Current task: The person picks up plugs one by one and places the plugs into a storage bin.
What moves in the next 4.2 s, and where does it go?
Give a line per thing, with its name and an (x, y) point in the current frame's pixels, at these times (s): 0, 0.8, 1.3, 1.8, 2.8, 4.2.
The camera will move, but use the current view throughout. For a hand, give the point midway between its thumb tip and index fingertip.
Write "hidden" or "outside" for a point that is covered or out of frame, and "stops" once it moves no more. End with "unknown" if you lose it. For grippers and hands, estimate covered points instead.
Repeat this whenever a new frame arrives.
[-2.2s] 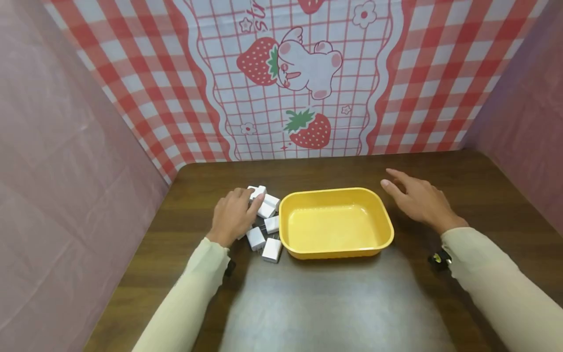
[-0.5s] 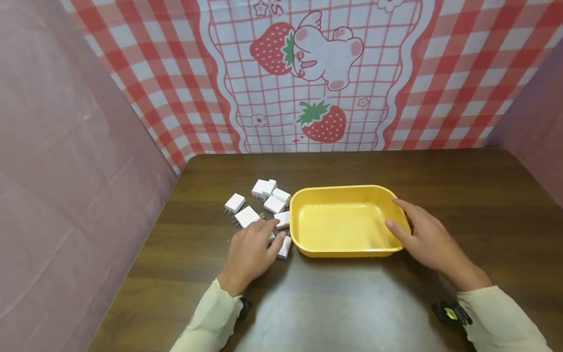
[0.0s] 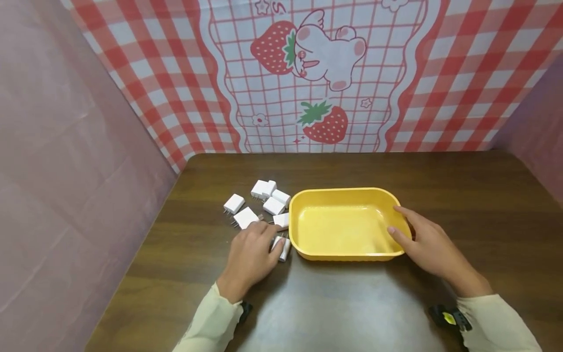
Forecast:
white plug adapter: (283, 248) (283, 249) (284, 250) (284, 247) (269, 228) (375, 238)
left hand: (287, 233) (293, 247) (291, 251) (287, 245) (270, 232) (367, 240)

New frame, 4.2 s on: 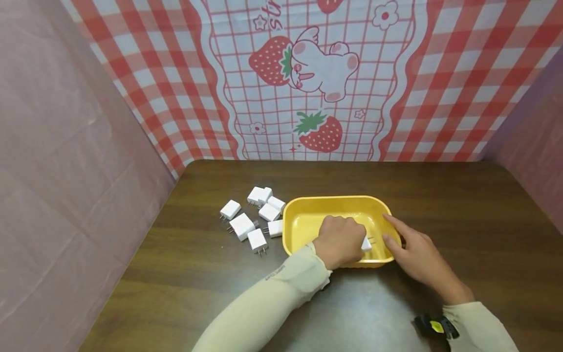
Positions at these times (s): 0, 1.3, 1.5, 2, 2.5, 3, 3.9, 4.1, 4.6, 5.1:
left hand: (358, 245) (354, 231) (343, 221) (306, 206) (289, 206) (262, 224) (259, 239) (257, 240) (258, 241) (261, 242)

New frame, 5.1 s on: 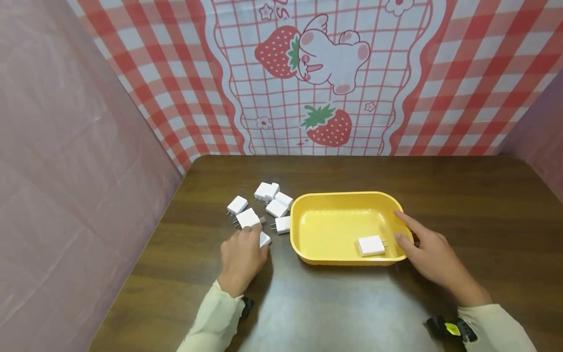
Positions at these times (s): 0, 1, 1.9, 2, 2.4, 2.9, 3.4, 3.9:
white plug adapter: (264, 240) (272, 222) (322, 215) (324, 217) (333, 228) (338, 234) (343, 238) (345, 241)
left hand: (268, 239) (280, 216) (326, 213) (329, 215) (336, 227) (340, 233) (346, 238) (347, 240)

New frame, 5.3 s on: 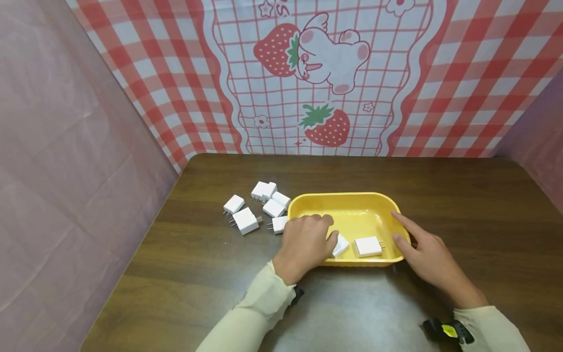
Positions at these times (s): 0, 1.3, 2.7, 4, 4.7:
left hand: (333, 232) (306, 211) (255, 220) (260, 232) (262, 231)

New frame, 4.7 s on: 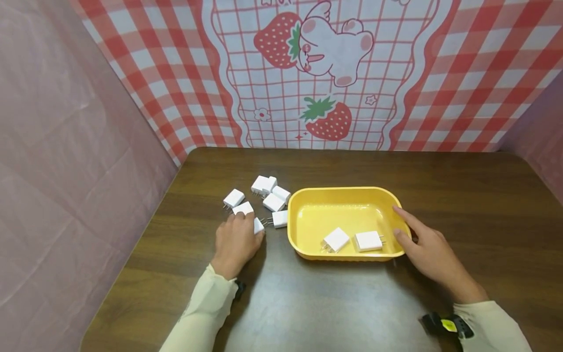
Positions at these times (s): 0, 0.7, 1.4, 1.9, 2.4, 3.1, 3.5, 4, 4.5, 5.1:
white plug adapter: (258, 226) (258, 218) (287, 205) (322, 202) (348, 205) hidden hidden hidden hidden (371, 224)
left hand: (262, 226) (263, 221) (292, 207) (324, 203) (347, 208) (371, 213) (381, 217) (387, 218) (388, 219) (373, 204)

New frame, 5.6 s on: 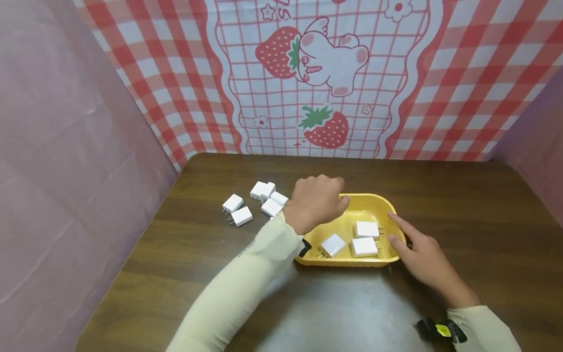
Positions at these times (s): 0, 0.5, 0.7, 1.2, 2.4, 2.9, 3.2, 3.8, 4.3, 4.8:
white plug adapter: (241, 216) (241, 216) (241, 216) hidden (250, 215) (249, 215) (251, 212) (254, 205) (260, 202) (263, 200)
left hand: (345, 198) (314, 187) (296, 189) (255, 208) (253, 216) (251, 220) (253, 217) (259, 205) (264, 201) (267, 200)

